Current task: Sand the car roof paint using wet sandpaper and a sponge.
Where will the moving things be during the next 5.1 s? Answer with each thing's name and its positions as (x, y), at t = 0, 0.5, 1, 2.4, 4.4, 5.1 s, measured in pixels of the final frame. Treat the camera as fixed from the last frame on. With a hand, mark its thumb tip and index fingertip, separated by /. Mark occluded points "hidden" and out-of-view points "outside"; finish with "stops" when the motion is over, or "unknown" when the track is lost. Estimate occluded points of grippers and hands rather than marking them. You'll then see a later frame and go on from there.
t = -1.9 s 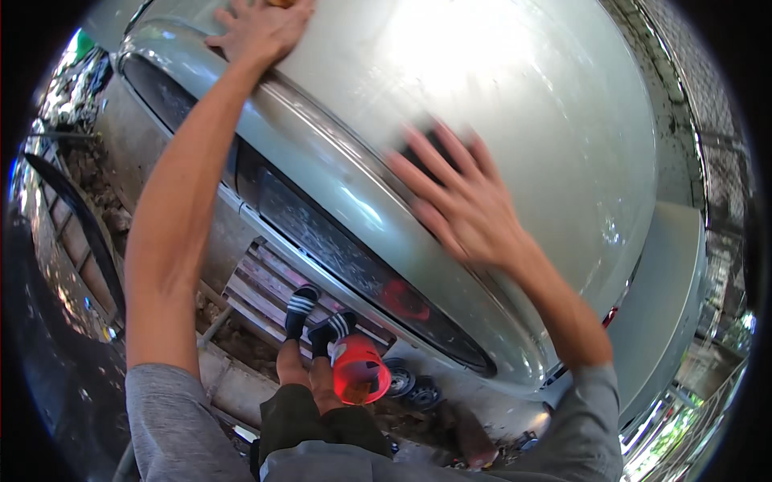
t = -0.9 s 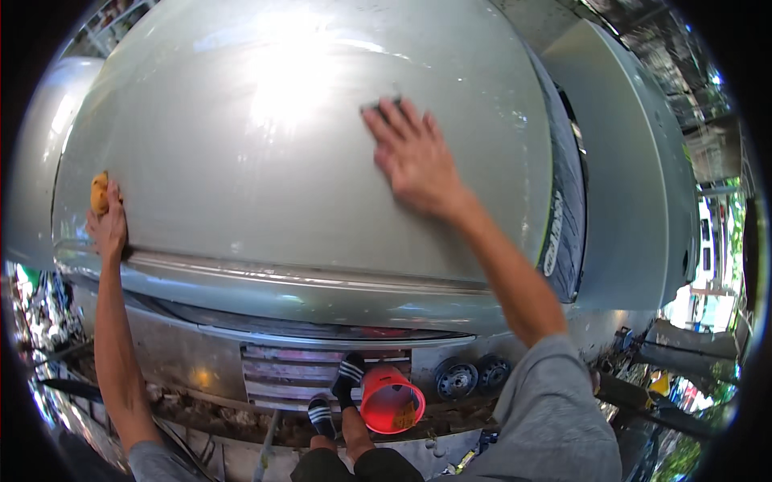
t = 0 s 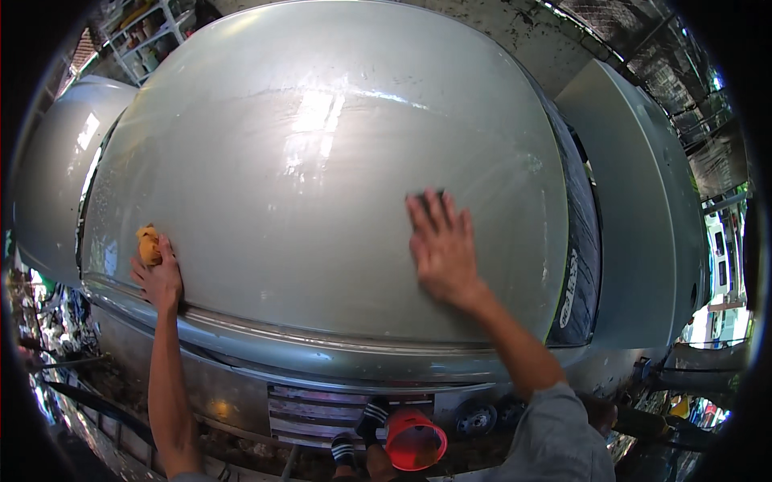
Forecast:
orange sponge cloth: (148, 245) (165, 238) (160, 246) hidden (142, 243) (149, 225)
yellow-backed black sandpaper: (426, 205) (421, 118) (291, 212) (304, 202) (474, 272) (309, 301)
right hand: (427, 195)/(433, 161) (386, 143)/(397, 115) (288, 209)/(291, 171) (286, 204)/(296, 164) (466, 265)/(466, 227) (352, 338)/(311, 316)

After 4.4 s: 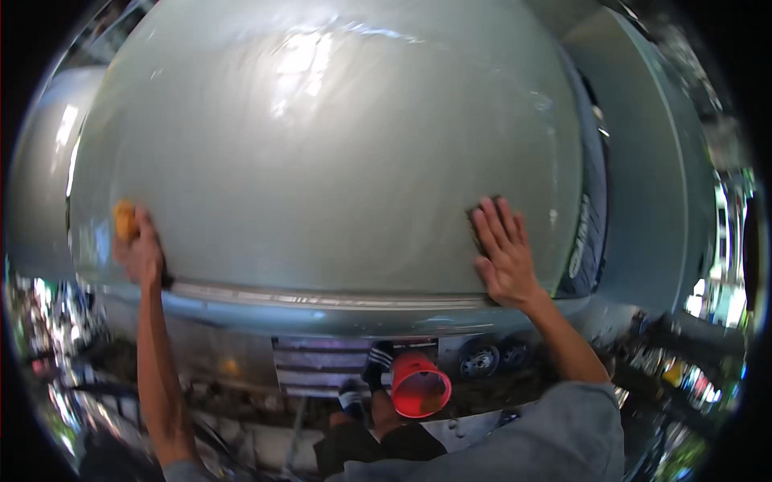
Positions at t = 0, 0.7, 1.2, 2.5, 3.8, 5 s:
orange sponge cloth: (124, 221) (128, 200) (149, 188) (123, 163) hidden (107, 163)
yellow-backed black sandpaper: (485, 217) (299, 257) (245, 239) (179, 157) (323, 106) hidden
left hand: (140, 207)/(119, 229) (145, 195)/(119, 213) (162, 188)/(130, 200) (132, 166)/(112, 157) unknown
right hand: (477, 208)/(476, 165) (350, 294)/(303, 273) (277, 274)/(238, 254) (174, 186)/(175, 148) (251, 126)/(292, 101) (511, 206)/(540, 223)

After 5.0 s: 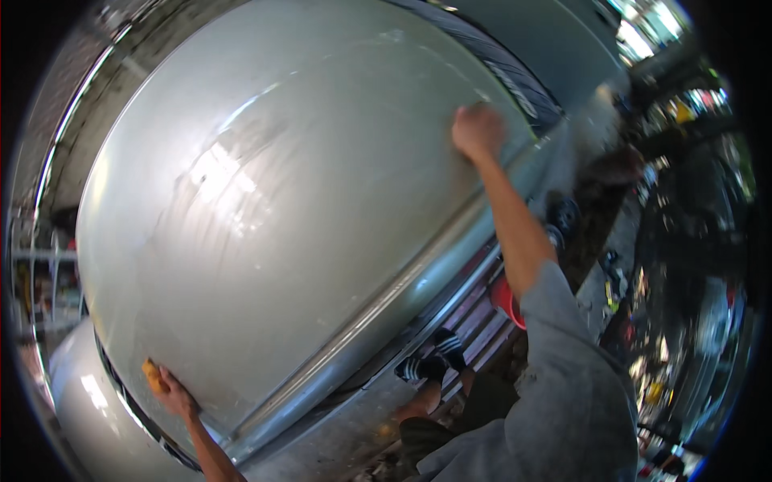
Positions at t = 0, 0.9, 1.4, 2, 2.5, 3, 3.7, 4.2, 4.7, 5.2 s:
orange sponge cloth: (153, 376) (159, 382) (156, 377) (157, 366) (230, 266) (498, 121) (478, 301) (526, 293) (302, 336) (260, 330)
yellow-backed black sandpaper: hidden (225, 179) (320, 110) (248, 283) (482, 107) (570, 238) (490, 308) (539, 298) (458, 262) (165, 394)
left hand: (162, 368)/(153, 369) (166, 374)/(151, 385) (165, 370)/(150, 381) (166, 360)/(150, 379) (255, 266)/(205, 259) (505, 139)/(486, 104) (485, 307)/(485, 297) (529, 300)/(530, 287) (328, 337)/(291, 327) (176, 409)/(180, 362)
right hand: (446, 119)/(473, 110) (226, 173)/(240, 134) (289, 141)/(314, 107) (237, 330)/(226, 290) (501, 109)/(480, 101) (580, 246)/(575, 240) (487, 316)/(493, 304) (541, 309)/(538, 306) (488, 277)/(474, 255) (196, 394)/(162, 382)

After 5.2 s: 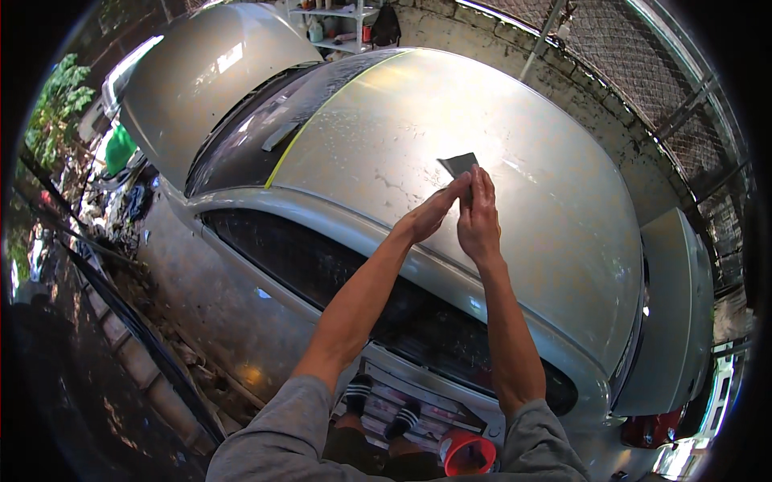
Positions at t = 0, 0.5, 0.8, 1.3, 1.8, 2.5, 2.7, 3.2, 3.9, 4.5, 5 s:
orange sponge cloth: (496, 248) (476, 223) (482, 194) (514, 203) (513, 209) (522, 211) (512, 210) (514, 211) hidden hidden (507, 206)
yellow-backed black sandpaper: (460, 166) (426, 194) (445, 193) (450, 169) (456, 201) (462, 176) (442, 158) (434, 158) (472, 150) (445, 178) (401, 121)
left hand: (464, 177)/(481, 185) (428, 217)/(439, 181) (453, 223)/(459, 191) (464, 194)/(462, 163) (456, 209)/(471, 190) (453, 189)/(463, 172) (440, 176)/(448, 158) (433, 171)/(440, 149) (471, 182)/(484, 164) (442, 183)/(450, 161) (404, 145)/(407, 125)
right hand: (466, 197)/(476, 169) (463, 233)/(479, 214) (477, 193)/(476, 182) (510, 208)/(520, 189) (507, 212)/(526, 195) (509, 213)/(526, 198) stops

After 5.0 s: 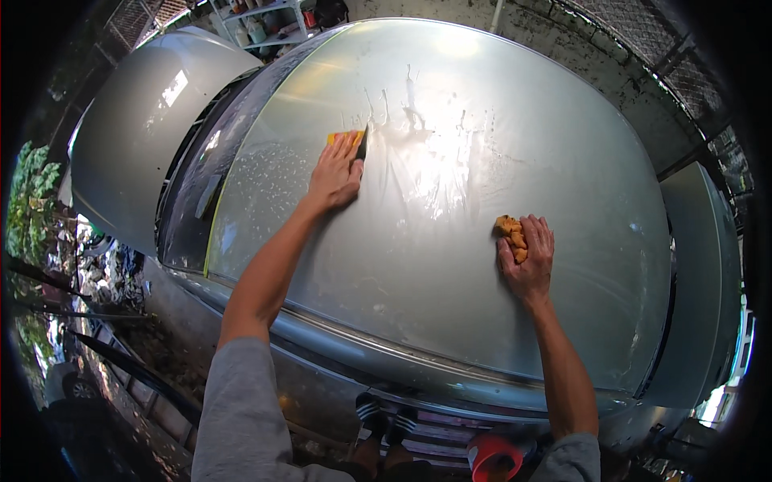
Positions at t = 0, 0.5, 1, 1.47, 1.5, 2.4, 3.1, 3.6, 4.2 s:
orange sponge cloth: (511, 236) (526, 248) (514, 238) (521, 243) (522, 242) (525, 243) (525, 246) (523, 238) (519, 231)
yellow-backed black sandpaper: (349, 145) (354, 203) (375, 144) (403, 203) (410, 193) (462, 214) (335, 208) (296, 143) (326, 147)
left hand: (359, 178)/(359, 147) (359, 219)/(361, 188) (384, 176)/(389, 143) (404, 226)/(417, 192) (409, 211)/(421, 178) (459, 233)/(475, 199) (340, 205)/(336, 172) (311, 171)/(305, 142) (349, 184)/(346, 151)
right hand: (502, 245)/(521, 219) (520, 252)/(538, 228) (509, 245)/(526, 221) (514, 251)/(533, 228) (514, 251)/(533, 228) (514, 247)/(534, 224) (518, 251)/(536, 228) (523, 246)/(535, 223) (517, 236)/(520, 214)

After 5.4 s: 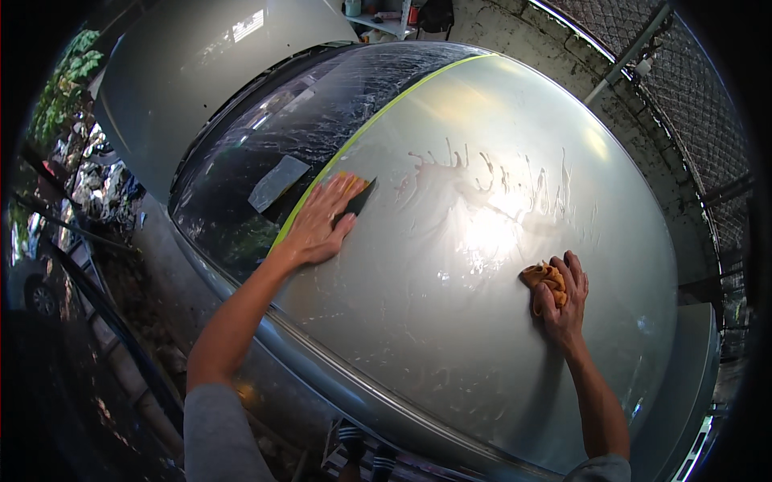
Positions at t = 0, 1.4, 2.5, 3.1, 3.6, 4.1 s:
orange sponge cloth: (544, 287) (536, 282) (394, 219) (549, 279) (556, 278) hidden
yellow-backed black sandpaper: hidden (343, 157) (382, 208) (376, 176) (445, 226) (467, 341)
right hand: (538, 287)/(552, 261) (536, 287)/(549, 258) (412, 240)/(417, 233) (556, 284)/(568, 265) (560, 279)/(570, 266) (517, 324)/(484, 303)

